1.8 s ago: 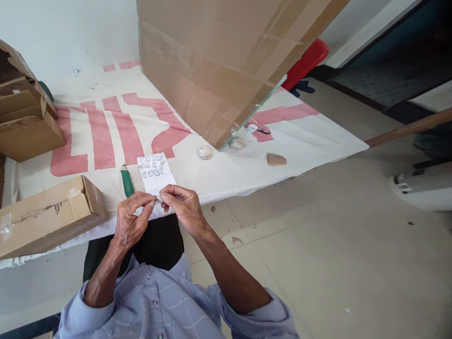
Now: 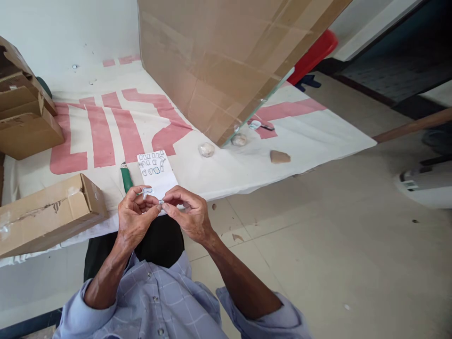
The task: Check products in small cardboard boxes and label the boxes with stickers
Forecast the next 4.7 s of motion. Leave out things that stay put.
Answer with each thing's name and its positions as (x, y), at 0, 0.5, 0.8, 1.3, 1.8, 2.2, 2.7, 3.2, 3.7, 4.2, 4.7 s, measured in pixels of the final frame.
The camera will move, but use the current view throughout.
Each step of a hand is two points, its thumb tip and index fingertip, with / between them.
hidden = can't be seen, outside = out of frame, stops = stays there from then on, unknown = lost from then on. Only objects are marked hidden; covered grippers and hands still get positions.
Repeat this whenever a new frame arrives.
small white sticker: (161, 203) (162, 205) (170, 188) (165, 162) (163, 164) (164, 166) (164, 166) (164, 166) (164, 166) (164, 166) hidden
small white sticker: (148, 189) (146, 189) (142, 189) (140, 188) (142, 186) (144, 196) (152, 199) (150, 196) (151, 195) (162, 188) (166, 167)
small white sticker: (145, 195) (143, 194) hidden hidden hidden (142, 201) (149, 205) (155, 204) (152, 204) (157, 207) (155, 204)
left hand: (167, 207)/(150, 191) (161, 203)/(149, 192) (158, 199)/(144, 190) (153, 196)/(143, 189) (153, 196)/(146, 188) (148, 209)/(149, 197) (155, 211)/(158, 204) (155, 202)/(155, 197) (160, 206)/(156, 196) (164, 209)/(160, 195) (160, 206)/(158, 201)
right hand: (163, 203)/(164, 206) (162, 201)/(163, 208) (169, 186)/(170, 192) (169, 163)/(169, 167) (167, 163)/(169, 161) (170, 161)/(169, 162) (155, 198)/(157, 201) (156, 197)/(157, 202) (153, 196)/(157, 200) (164, 187)/(165, 191) (172, 166)/(169, 171)

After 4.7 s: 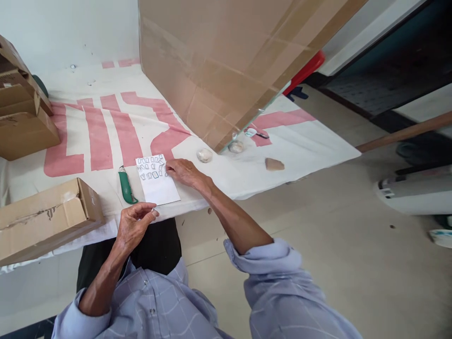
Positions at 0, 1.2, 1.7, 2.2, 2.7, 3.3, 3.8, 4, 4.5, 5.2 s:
small white sticker: (154, 210) (150, 213) (145, 205) (148, 209) (149, 214) (150, 212) (150, 209) (151, 207) (146, 186) (144, 184)
left hand: (160, 213)/(157, 207) (150, 214)/(146, 202) (141, 210)/(144, 199) (147, 213)/(140, 198) (149, 213)/(148, 217) (151, 212)/(150, 217) (151, 209)/(151, 214) (151, 207)/(150, 207) (151, 212)/(149, 208) (151, 213)/(150, 208)
right hand: (171, 171)/(168, 176) (147, 213)/(155, 213) (144, 211)/(147, 215) (149, 210)/(151, 217) (149, 215)/(152, 214) (151, 210)/(152, 216) (152, 206)/(153, 212) (151, 202)/(153, 207) (149, 184)/(148, 187) (147, 184)/(143, 183)

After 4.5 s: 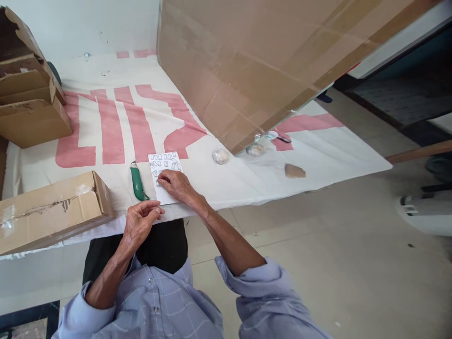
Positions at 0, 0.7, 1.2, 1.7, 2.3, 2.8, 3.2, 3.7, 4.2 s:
small taped cardboard box: (55, 212) (55, 212) (55, 212) (55, 212) (55, 212) (55, 212) (55, 212) (66, 220) (76, 230)
left hand: (164, 210)/(161, 205) (164, 211)/(162, 205) (160, 223)/(161, 212) (149, 247)/(150, 229) (136, 267)/(137, 244) (102, 280)/(103, 259) outside (25, 249)/(8, 225) (41, 273)/(24, 240)
right hand: (160, 181)/(159, 184) (158, 181)/(154, 179) (156, 181)/(154, 183) (161, 186)/(155, 184) (156, 181)/(150, 177) (168, 196)/(166, 191) (159, 195)/(155, 188) (94, 219)/(94, 196) (106, 236)/(104, 207)

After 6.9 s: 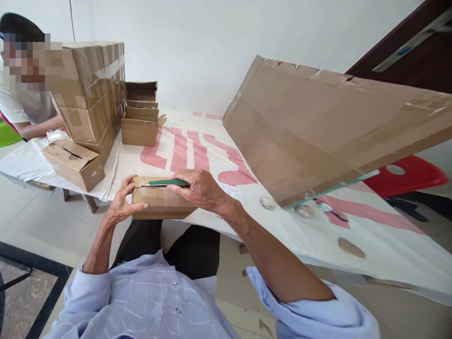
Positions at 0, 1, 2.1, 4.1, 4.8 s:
small taped cardboard box: (162, 199) (165, 196) (165, 194) (166, 194) (176, 184)
green utility knife: (168, 183) (189, 173) (203, 200) stops
pack of wet wipes: hidden hidden hidden (163, 192) (195, 156)
left hand: (149, 205)/(145, 188) (148, 207)/(142, 179) (148, 205)/(144, 181) (150, 208)/(138, 170) (151, 179)/(142, 144)
right hand: (170, 185)/(170, 189) (187, 176)/(189, 180) (182, 173)/(184, 176) (166, 201)/(165, 193) (205, 149)/(202, 135)

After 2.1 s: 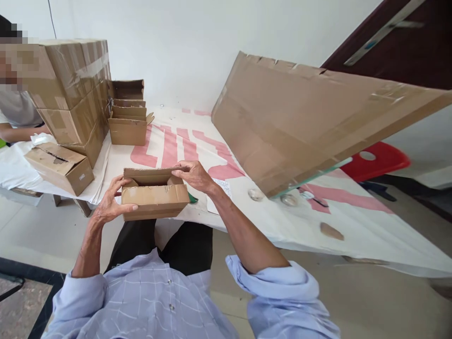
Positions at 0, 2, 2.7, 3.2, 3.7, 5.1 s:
small taped cardboard box: (154, 195) (155, 194) (163, 184) stops
pack of wet wipes: hidden (153, 192) (182, 154) (172, 147) (156, 121) (130, 108)
left hand: (138, 207)/(133, 183) (140, 210)/(128, 171) (139, 180)/(128, 145) (157, 166)/(160, 129) (129, 109)/(137, 115) (122, 123)/(112, 101)
right hand: (171, 172)/(173, 175) (157, 201)/(156, 193) (190, 148)/(187, 133) (180, 138)/(181, 126) (180, 120)/(170, 111) (183, 147)/(188, 130)

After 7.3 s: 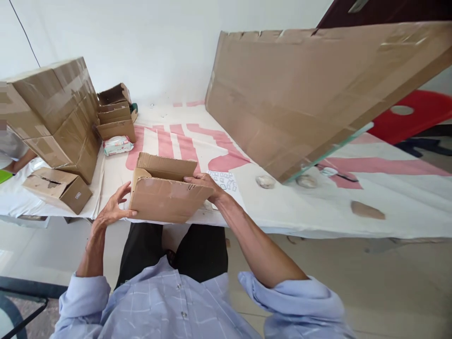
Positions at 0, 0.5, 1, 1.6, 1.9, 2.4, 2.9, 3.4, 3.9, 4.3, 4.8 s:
small taped cardboard box: (167, 191) (161, 200) (158, 203) (169, 206) (171, 205) (138, 206) (141, 215) (137, 218) stops
right hand: (181, 179)/(182, 182) (177, 182)/(186, 187) (176, 182)/(182, 185) (190, 189)/(191, 190) (191, 189)/(191, 190) (196, 167)/(193, 167) (152, 198)/(148, 201) (149, 201)/(149, 206) stops

